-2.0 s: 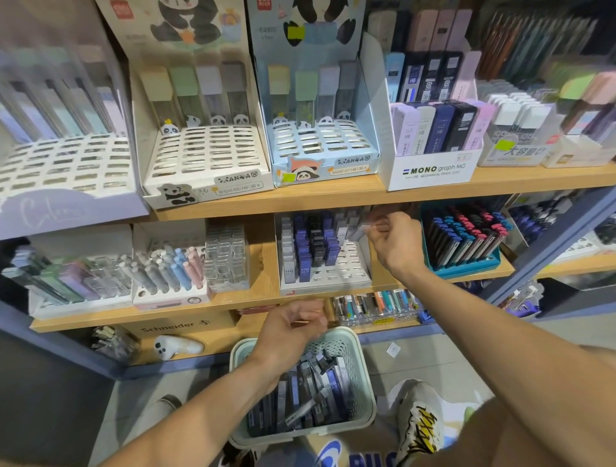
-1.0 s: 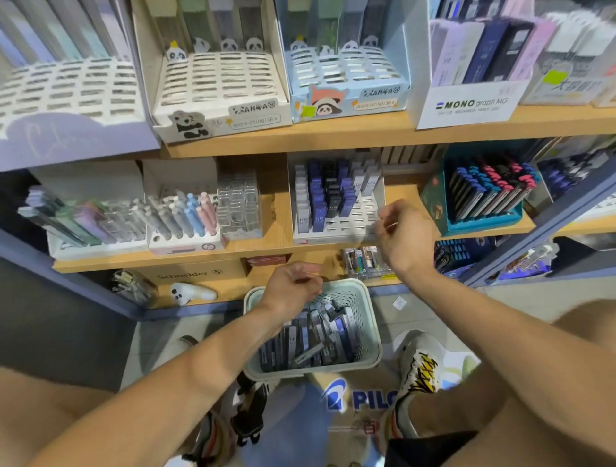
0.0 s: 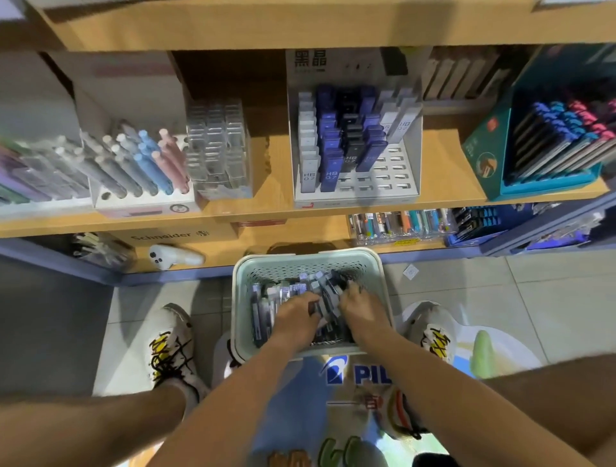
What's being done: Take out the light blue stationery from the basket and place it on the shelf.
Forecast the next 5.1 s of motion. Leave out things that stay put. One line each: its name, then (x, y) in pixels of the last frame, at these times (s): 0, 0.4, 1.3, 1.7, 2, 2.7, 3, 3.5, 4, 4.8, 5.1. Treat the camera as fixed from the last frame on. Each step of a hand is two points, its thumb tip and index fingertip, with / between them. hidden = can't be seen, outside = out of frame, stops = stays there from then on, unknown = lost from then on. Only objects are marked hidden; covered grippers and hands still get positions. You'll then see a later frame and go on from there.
black HB lead case: hidden hidden hidden (324, 291) (338, 285) (372, 167) (365, 158) (354, 161) (360, 155) stops
black HB lead case: hidden hidden hidden (314, 290) (320, 282) (319, 241) (322, 241) (325, 233) (334, 236) (393, 164) (369, 176)
translucent white lead case: hidden hidden (295, 303) (294, 313) hidden hidden hidden hidden hidden (310, 254) (317, 259)
translucent white lead case: hidden hidden (287, 279) (291, 267) (296, 252) (292, 210) (289, 207) (286, 203) (289, 205) (303, 213) (306, 217)
left hand: (315, 313)/(318, 298) (327, 290)/(328, 296) (299, 277)/(301, 283) (311, 277)/(317, 288) (332, 272)/(323, 270) (331, 224)/(306, 221) (330, 213)/(312, 214) (333, 214)/(313, 212) (341, 209)/(324, 210) (315, 224)/(337, 230) (309, 230)/(340, 235)
right hand: (361, 328)/(358, 312) (369, 297)/(358, 278) (331, 271)/(344, 262) (310, 322)/(313, 314) (325, 313)/(340, 291) (401, 166)/(396, 176) (372, 166)/(367, 162) (361, 166)/(360, 174) (330, 230)/(341, 198) (409, 169)/(398, 156) (387, 176)/(369, 167)

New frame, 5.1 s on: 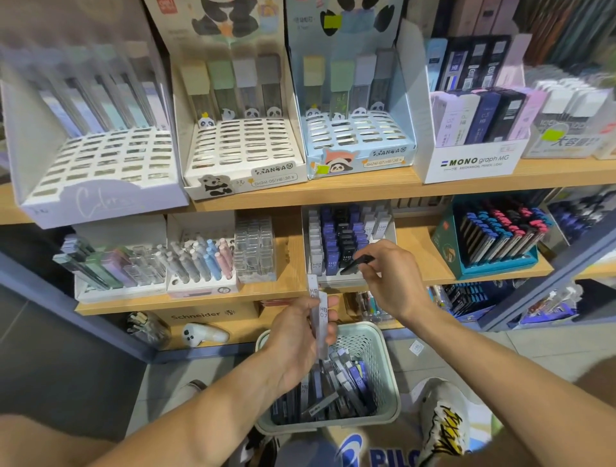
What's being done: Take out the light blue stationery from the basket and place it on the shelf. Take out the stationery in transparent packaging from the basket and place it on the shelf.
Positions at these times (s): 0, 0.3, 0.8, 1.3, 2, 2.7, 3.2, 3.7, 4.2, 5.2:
translucent white lead case: (322, 324) (325, 317) (345, 307) (397, 253) (370, 234) stops
translucent white lead case: (314, 294) (314, 290) (329, 294) (341, 303) (349, 295) (359, 289) (391, 234) (383, 234) stops
left hand: (316, 303)/(338, 307) (322, 297)/(341, 296) (342, 302)/(356, 307) (348, 306)/(367, 314) (354, 304)/(363, 297) (362, 303)/(364, 300) (361, 305)/(360, 295) (341, 307)/(344, 302) (333, 307)/(336, 302) (300, 390)/(274, 371)
right hand: (368, 264)/(356, 258) (353, 262)/(350, 255) (348, 296)/(349, 303) (404, 249)/(408, 242) (380, 227)/(380, 224) (374, 281)/(372, 265) (404, 231)/(403, 223) (394, 233)/(390, 224) (400, 231)/(402, 221) (322, 389)/(349, 372)

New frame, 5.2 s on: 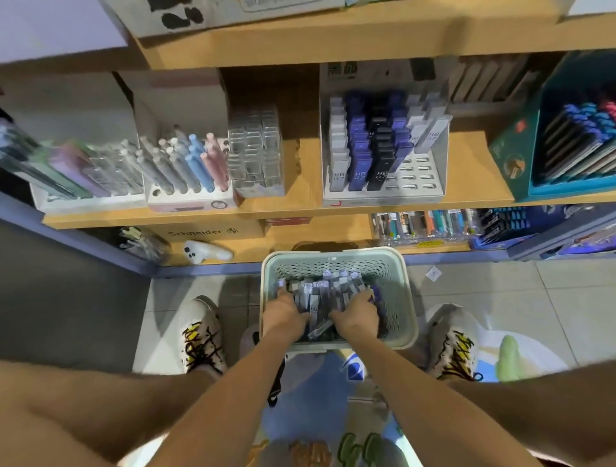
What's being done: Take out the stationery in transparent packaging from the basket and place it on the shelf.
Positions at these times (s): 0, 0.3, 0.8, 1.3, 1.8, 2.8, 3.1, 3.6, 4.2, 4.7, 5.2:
translucent white lead case: hidden hidden hidden hidden hidden hidden hidden hidden hidden (351, 209) (391, 213)
bunch of clear lead cases: hidden hidden (319, 303) (320, 306) (318, 299) (322, 294) (328, 282) (327, 267) (329, 253) (326, 211) (336, 216)
left hand: (309, 313)/(282, 292) (317, 314)/(299, 308) (311, 313)/(303, 303) (314, 308)/(304, 300) (304, 306)/(309, 314) (306, 285)/(316, 288) (324, 267)/(322, 269) (334, 283)/(334, 269) (341, 251)/(350, 237) (351, 216)/(362, 212) (361, 206)/(362, 204)
right hand: (333, 313)/(363, 297) (328, 310)/(340, 307) (323, 313)/(327, 310) (326, 307)/(330, 304) (308, 307)/(324, 311) (318, 293)/(320, 285) (330, 285)/(340, 270) (340, 283)/(339, 260) (341, 280)/(342, 242) (357, 233)/(362, 208) (371, 222)/(382, 195)

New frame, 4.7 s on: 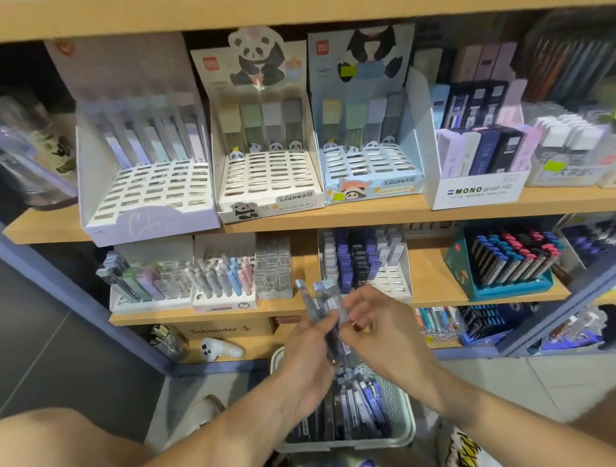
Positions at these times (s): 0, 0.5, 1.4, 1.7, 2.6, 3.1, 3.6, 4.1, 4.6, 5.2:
translucent white lead case: (336, 308) (362, 311) (384, 298) (421, 255) (388, 259) (393, 259) (388, 254) (388, 254) hidden hidden
clear lead case with light blue label: hidden hidden hidden hidden hidden hidden hidden (353, 319) (356, 301) (363, 280)
bunch of clear lead cases: (321, 310) (327, 314) (330, 310) (334, 313) (333, 317) (341, 317) (347, 323) (345, 324) (329, 303) (327, 290)
left hand: (337, 313)/(345, 310) (343, 307)/(344, 305) (344, 307)/(347, 299) (349, 313)/(355, 306) (349, 315)/(353, 308) (367, 321)/(361, 310) (372, 326)/(372, 321) (368, 315)/(374, 315) (350, 299)/(355, 298) (345, 291)/(349, 274)
right hand: (341, 324)/(343, 308) (351, 317)/(357, 299) (385, 300)/(383, 298) (420, 253)/(432, 244) (395, 254)/(392, 241) (402, 263)/(393, 246) (380, 276)/(372, 268) (362, 292)/(366, 281) (370, 276)/(363, 258) (366, 255)/(378, 241)

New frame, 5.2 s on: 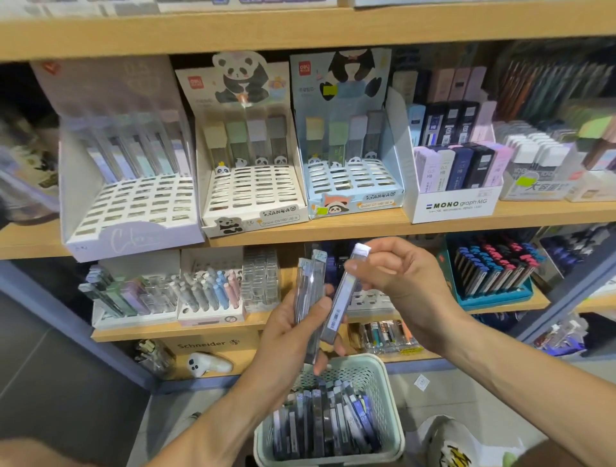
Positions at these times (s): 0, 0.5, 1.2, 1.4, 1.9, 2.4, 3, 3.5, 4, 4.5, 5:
clear lead case with light blue label: (345, 293) hidden outside outside outside outside outside outside outside stops
clear lead case with mint label: hidden hidden hidden hidden hidden hidden hidden hidden (58, 173) (111, 196) (133, 166)
bunch of clear lead cases: (310, 302) (165, 234) (6, 202) outside (16, 189) (28, 191) (28, 193) (28, 194) outside (13, 182) (27, 185)
left hand: (328, 303)/(332, 286) (194, 228)/(203, 219) (31, 202)/(37, 200) (5, 186)/(1, 177) (37, 194)/(35, 192) (48, 198)/(38, 192) (50, 200)/(36, 193) (53, 200)/(40, 195) (49, 187)/(40, 179) (43, 175)/(64, 172) (43, 176)/(59, 178)
right hand: (348, 267)/(360, 253) (215, 208)/(229, 158) (118, 163)/(130, 144) (98, 132)/(132, 124) (63, 135)/(82, 143) (75, 144)/(101, 151) (77, 147)/(81, 131) (83, 152)/(85, 130) (9, 170)/(50, 159) (90, 167)/(93, 136) (110, 125)/(160, 93)

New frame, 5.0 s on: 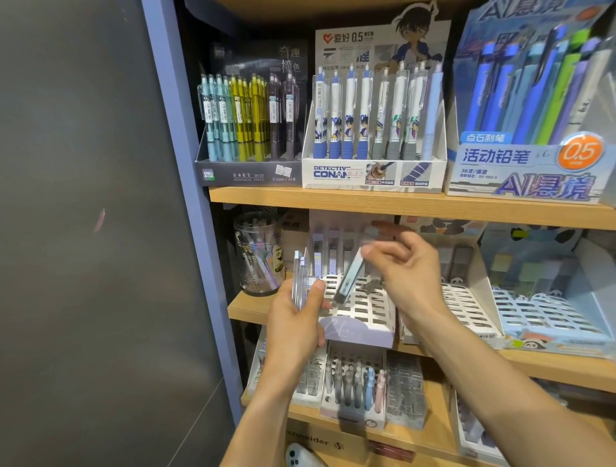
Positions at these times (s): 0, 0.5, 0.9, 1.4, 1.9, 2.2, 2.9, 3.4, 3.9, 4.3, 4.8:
clear lead case with mint label: (353, 272) (356, 257) (351, 258) (348, 260) stops
translucent white lead case: hidden hidden hidden hidden (325, 299) (338, 288) (475, 345) outside (595, 429) (569, 422) (577, 429)
bunch of clear lead cases: (300, 279) (304, 278) (304, 278) (305, 279) (314, 295) (312, 292) (427, 342) (538, 464) outside outside (526, 461)
left hand: (319, 277)/(313, 275) (322, 276)/(322, 275) (320, 276)/(321, 276) (321, 279)/(323, 282) (328, 292)/(342, 305) (327, 289)/(340, 280) (451, 341)/(465, 348) outside (526, 463)/outside (517, 462)/outside (537, 451)/(548, 444)
right hand: (365, 248)/(392, 226) (364, 239)/(372, 234) (359, 239)/(362, 233) (356, 254)/(356, 250) (323, 283)/(327, 276) (347, 270)/(346, 259) (492, 332)/(496, 314) outside/(608, 451) (613, 430)/(615, 418) (581, 422)/(574, 409) (604, 433)/(592, 415)

